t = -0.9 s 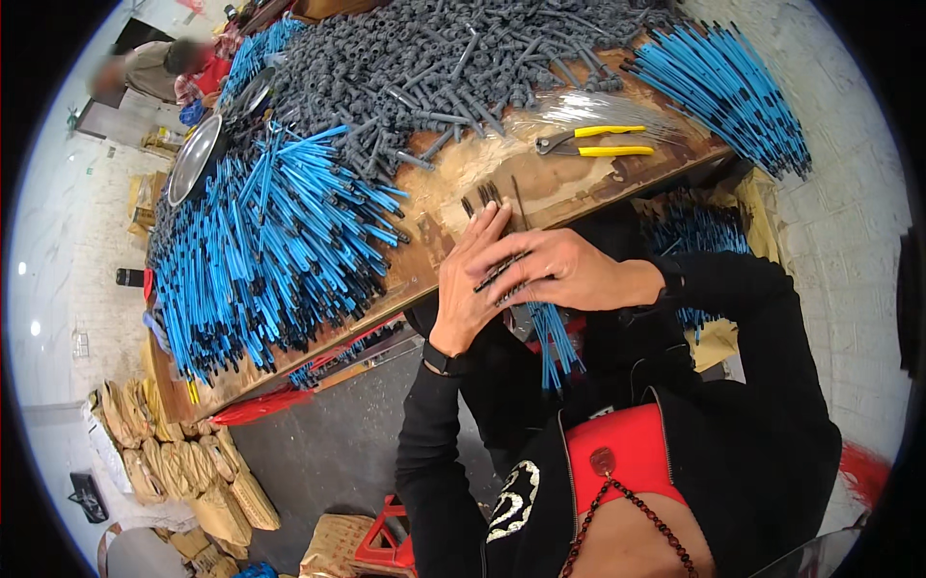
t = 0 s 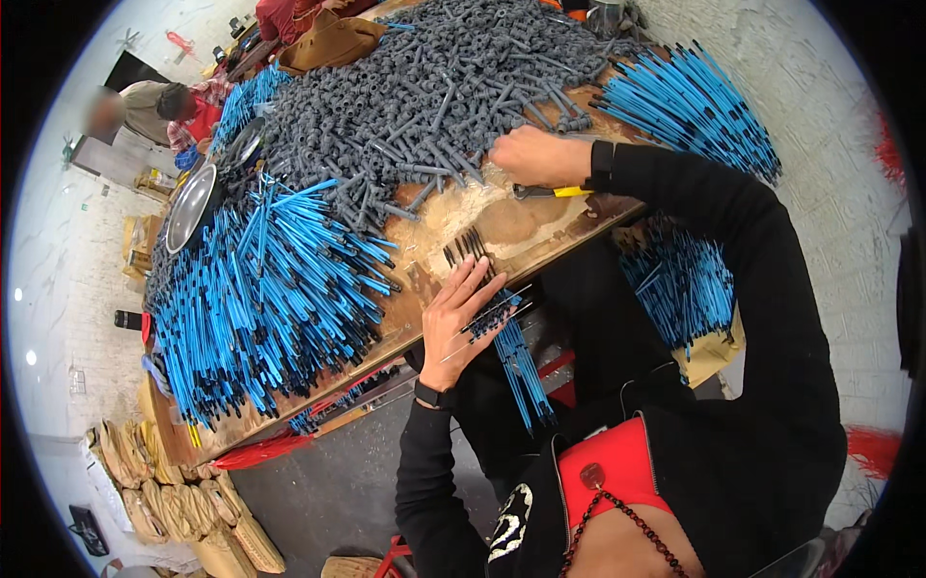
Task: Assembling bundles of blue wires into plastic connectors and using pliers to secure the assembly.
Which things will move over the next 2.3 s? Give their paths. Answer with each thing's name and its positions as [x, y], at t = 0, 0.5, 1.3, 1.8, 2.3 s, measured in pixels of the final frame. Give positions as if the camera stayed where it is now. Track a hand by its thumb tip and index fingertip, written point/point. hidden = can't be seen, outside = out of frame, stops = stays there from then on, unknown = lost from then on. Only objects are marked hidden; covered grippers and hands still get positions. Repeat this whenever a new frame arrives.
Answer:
right hand: [509, 164]/[505, 157] [504, 231]/[498, 222] [490, 227]/[479, 220] [482, 234]/[475, 228] [475, 233]/[465, 227]

